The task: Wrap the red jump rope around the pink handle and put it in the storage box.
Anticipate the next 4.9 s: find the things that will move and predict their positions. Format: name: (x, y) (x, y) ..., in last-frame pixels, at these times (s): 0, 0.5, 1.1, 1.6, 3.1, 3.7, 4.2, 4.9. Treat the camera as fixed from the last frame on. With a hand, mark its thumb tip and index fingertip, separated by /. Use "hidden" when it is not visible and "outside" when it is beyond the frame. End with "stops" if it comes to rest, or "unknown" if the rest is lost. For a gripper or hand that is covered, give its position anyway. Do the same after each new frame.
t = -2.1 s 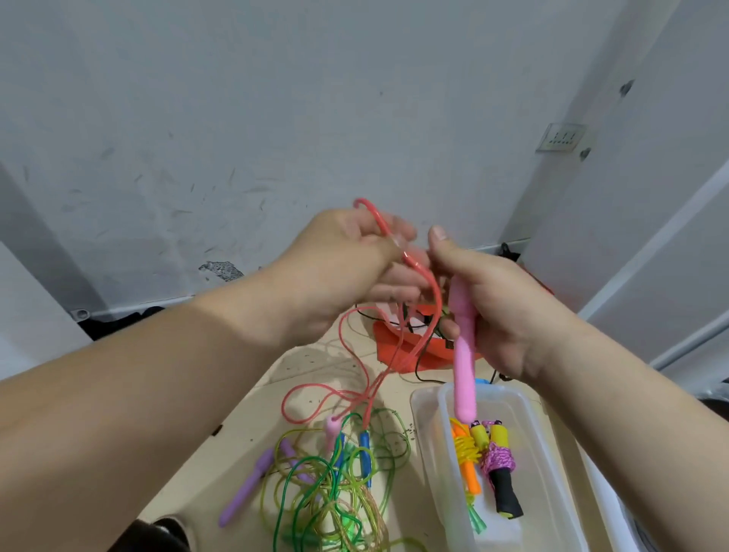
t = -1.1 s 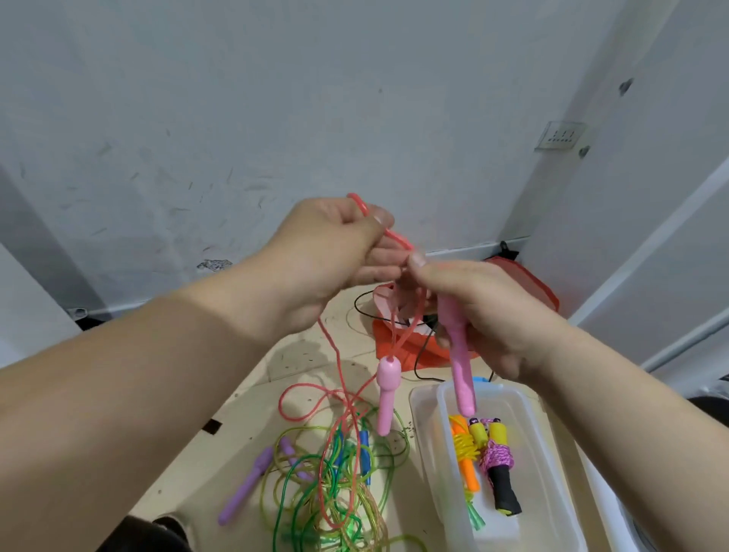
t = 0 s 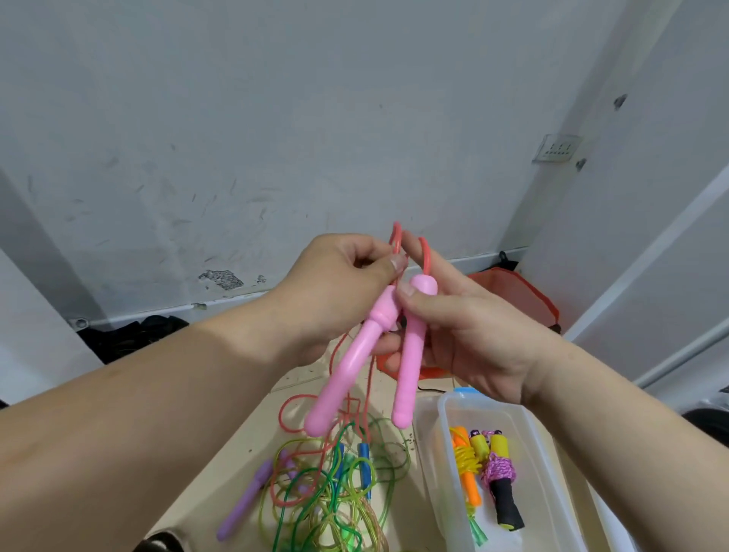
red jump rope with pink handles: (399, 321) (423, 320) (433, 320) (433, 297) (416, 318) (393, 303) (427, 287) (418, 310)
left hand: (400, 258)/(403, 273) (378, 266)/(381, 276) (420, 321)/(402, 321) (405, 257)/(372, 291) (398, 343)/(385, 351) (385, 309)/(401, 304) (413, 295)/(397, 337) (394, 302)/(389, 308)
right hand: (390, 294)/(379, 241) (417, 357)/(405, 340) (436, 349)/(424, 323) (420, 322)/(418, 329) (435, 328)/(428, 312) (407, 343)/(418, 298) (435, 307)/(446, 261) (429, 319)/(434, 307)

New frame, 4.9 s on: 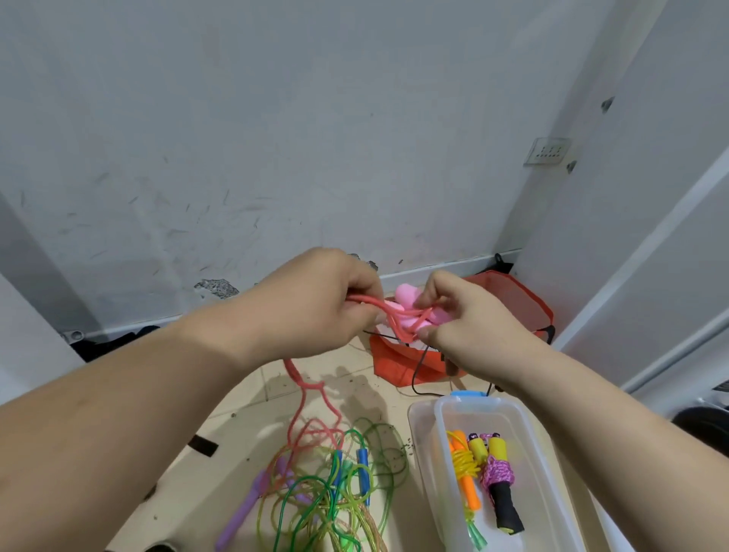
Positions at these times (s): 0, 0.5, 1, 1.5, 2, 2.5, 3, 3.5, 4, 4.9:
red jump rope with pink handles: (408, 316) (378, 350) (376, 336) (422, 283) (403, 329) (393, 300) (447, 293) (382, 358) (426, 275) (422, 271)
left hand: (383, 309)/(378, 316) (371, 305)/(373, 292) (375, 299)/(388, 300) (405, 317)/(405, 345) (404, 292)/(400, 305) (373, 316)/(384, 326) (422, 350)/(416, 363) (392, 303)/(382, 294) (418, 314)/(419, 336) (400, 303)/(384, 325)
right hand: (419, 325)/(423, 313) (391, 364)/(387, 326) (386, 365)/(386, 306) (437, 312)/(445, 282) (415, 324)/(428, 318) (417, 330)/(427, 282) (445, 298)/(474, 289) (407, 361)/(408, 341) (446, 301)/(461, 274) (419, 296)/(408, 282)

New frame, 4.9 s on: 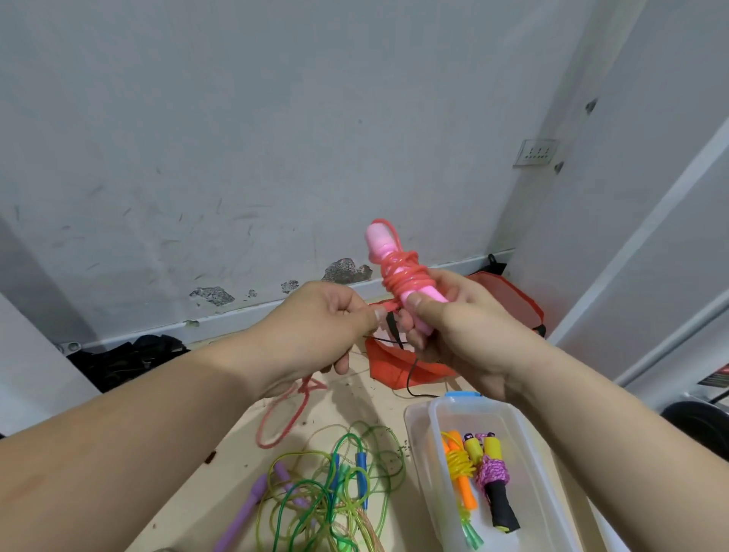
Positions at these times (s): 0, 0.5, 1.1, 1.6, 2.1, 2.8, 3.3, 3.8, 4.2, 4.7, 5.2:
red jump rope with pink handles: (407, 277) (419, 287) (358, 341) (409, 296) (387, 370) (388, 283) (441, 313) (356, 341) (356, 301) (403, 285) (401, 297)
left hand: (386, 308)/(371, 330) (391, 346)/(369, 365) (350, 271)/(333, 282) (382, 334)/(368, 354) (384, 354)/(370, 356) (365, 311)/(362, 329) (385, 346)/(364, 358) (350, 269)/(334, 268) (323, 321)/(326, 329) (373, 310)/(372, 337) (378, 292)/(377, 310)
right hand: (405, 300)/(394, 287) (429, 310)/(424, 287) (394, 358)/(356, 312) (424, 327)/(415, 282) (420, 374)/(393, 367) (404, 320)/(412, 267) (456, 329)/(446, 299) (382, 359)/(352, 317) (379, 334)/(365, 268) (420, 323)/(404, 290) (408, 317)/(410, 271)

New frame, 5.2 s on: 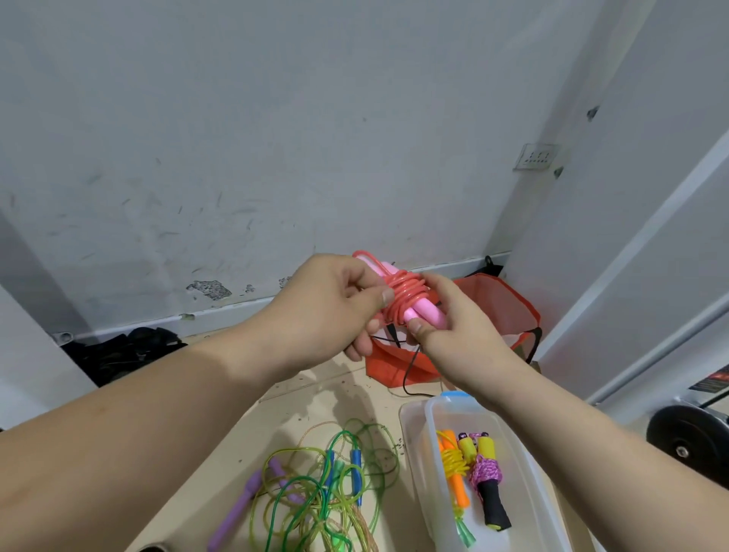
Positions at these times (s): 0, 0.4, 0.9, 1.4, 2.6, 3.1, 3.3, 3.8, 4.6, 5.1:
red jump rope with pink handles: (406, 296) (392, 303) (386, 291) (393, 300) (406, 285) (418, 290) (416, 296) (404, 289) (404, 315) (408, 306)
left hand: (384, 291)/(382, 308) (379, 292)/(380, 302) (382, 280)/(388, 275) (378, 288)/(389, 276) (394, 287)/(398, 270) (401, 281)/(407, 284) (402, 285)/(408, 287) (386, 283)/(406, 267) (393, 307)/(387, 308) (391, 299)/(386, 296)
right hand: (411, 316)/(414, 271) (396, 329)/(395, 270) (386, 322)/(386, 263) (391, 291)/(398, 277) (388, 317)/(405, 271) (389, 324)/(389, 263) (385, 332)/(387, 267) (399, 279)/(390, 254) (406, 309)/(386, 278) (403, 311)/(384, 280)

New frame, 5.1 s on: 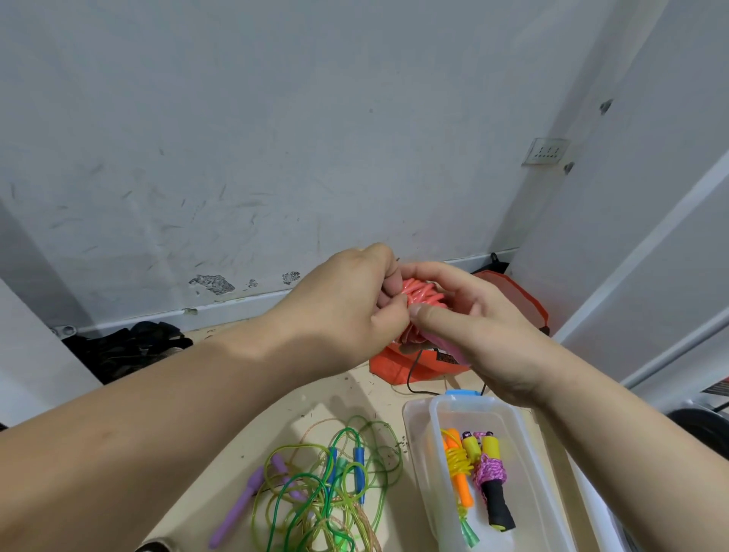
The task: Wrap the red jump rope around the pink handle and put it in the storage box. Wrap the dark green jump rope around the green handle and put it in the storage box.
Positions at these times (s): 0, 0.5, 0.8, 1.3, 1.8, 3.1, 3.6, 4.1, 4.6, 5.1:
red jump rope with pink handles: (418, 305) (421, 305) (413, 311) (409, 308) (414, 296) (404, 312) (471, 338) (497, 474) (484, 536) (484, 536)
left hand: (400, 298)/(395, 294) (407, 304)/(405, 292) (410, 302)/(399, 294) (401, 296)/(386, 295) (396, 278)/(395, 271) (383, 271)/(390, 275) (440, 332)/(452, 328) (494, 468)/(484, 461) (436, 472)/(444, 473) outside
right hand: (413, 310)/(393, 277) (416, 309)/(403, 281) (415, 301)/(395, 279) (413, 280)/(386, 274) (427, 272)/(421, 277) (392, 292)/(405, 279) (448, 309)/(459, 319) (485, 449)/(497, 455) (462, 464)/(477, 472) (363, 529)/(371, 538)

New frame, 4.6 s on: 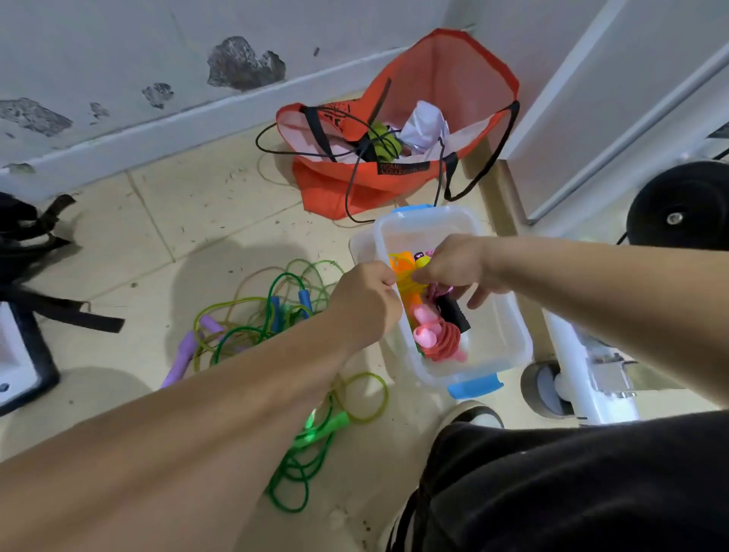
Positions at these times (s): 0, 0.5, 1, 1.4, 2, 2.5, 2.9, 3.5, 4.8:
dark green jump rope with green handles: (305, 432) (305, 432) (314, 434) (316, 346) (254, 304) (206, 266) (206, 256) (208, 150) (270, 128)
left hand: (383, 295)/(394, 294) (296, 394)/(296, 403) (289, 432)/(313, 380) (309, 364)/(288, 329) (203, 272)/(169, 256) (144, 79)/(169, 71) (177, 163)/(174, 188) outside (186, 37)/(142, 73)
right hand: (412, 280)/(431, 286) (305, 367)/(318, 372) (323, 415)/(319, 418) (327, 326)/(310, 324) (246, 207)/(206, 193) (210, 135)/(109, 37) outside outside (249, 22)/(251, 46)

